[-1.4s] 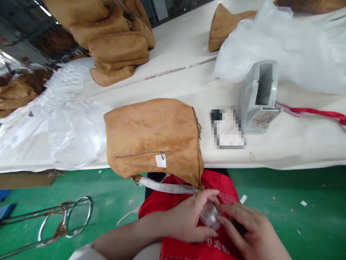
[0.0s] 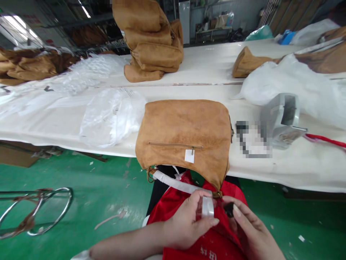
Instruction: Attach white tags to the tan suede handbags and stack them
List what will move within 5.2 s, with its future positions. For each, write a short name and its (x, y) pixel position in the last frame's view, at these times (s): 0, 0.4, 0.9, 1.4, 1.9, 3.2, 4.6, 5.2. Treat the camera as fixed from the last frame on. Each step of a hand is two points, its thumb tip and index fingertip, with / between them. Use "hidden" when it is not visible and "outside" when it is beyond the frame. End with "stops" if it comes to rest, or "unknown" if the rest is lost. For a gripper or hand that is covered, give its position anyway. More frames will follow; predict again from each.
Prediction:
clear tape roll: (208, 207) (210, 216) (208, 219) (208, 221) (209, 220) (214, 221) (173, 186) (164, 188)
narrow clear tape roll: hidden hidden hidden hidden hidden hidden (166, 190) (160, 194)
black tape dispenser core: (229, 209) (224, 217) (218, 219) (218, 222) (220, 223) (223, 223) hidden hidden
left hand: (217, 224)/(213, 201) (220, 239)/(212, 206) (222, 247)/(215, 206) (221, 256)/(216, 211) (222, 254)/(217, 213) (223, 246)/(220, 209) (176, 199)/(169, 178) (169, 198)/(159, 181)
right hand: (233, 210)/(224, 201) (226, 224)/(223, 207) (224, 229)/(219, 217) (224, 233)/(219, 220) (227, 232)/(221, 218) (228, 232)/(223, 219) unknown

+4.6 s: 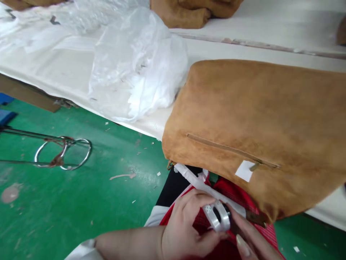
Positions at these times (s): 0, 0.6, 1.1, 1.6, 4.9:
clear tape roll: (222, 217) (206, 212) (256, 245) (243, 259) outside
narrow clear tape roll: (211, 217) (199, 218) (222, 238) (215, 254) outside
black tape dispenser core: hidden hidden (257, 249) outside hidden
left hand: (225, 236)/(219, 204) (212, 229)/(200, 198) outside/(238, 237) outside outside/(248, 248)

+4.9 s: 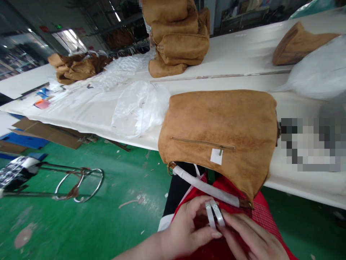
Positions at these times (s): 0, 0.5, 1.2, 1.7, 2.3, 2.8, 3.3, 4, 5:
clear tape roll: (217, 214) (212, 211) (217, 213) (218, 216) (218, 221) (218, 221) (220, 223) (223, 226) (224, 232)
black tape dispenser core: hidden (209, 212) (217, 214) (218, 216) (217, 220) (218, 220) (219, 223) (224, 225) (223, 232)
left hand: (220, 240)/(216, 203) (220, 231)/(213, 196) (215, 225)/(215, 196) (216, 218)/(218, 206) (212, 211)/(218, 217) (213, 212)/(222, 211) (216, 216)/(224, 210) (225, 243)/(229, 210) (223, 224)/(226, 232)

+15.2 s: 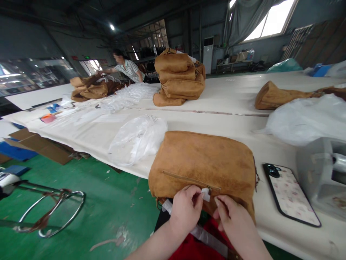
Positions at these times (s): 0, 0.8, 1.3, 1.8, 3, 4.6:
left hand: (200, 194)/(202, 198) (206, 193)/(211, 196) (207, 193)/(210, 197) (205, 197)/(210, 197) (202, 206)/(206, 192) unknown
right hand: (218, 200)/(213, 205) (210, 198)/(206, 199) (210, 195)/(208, 199) (212, 193)/(206, 196) (206, 190)/(206, 206) outside

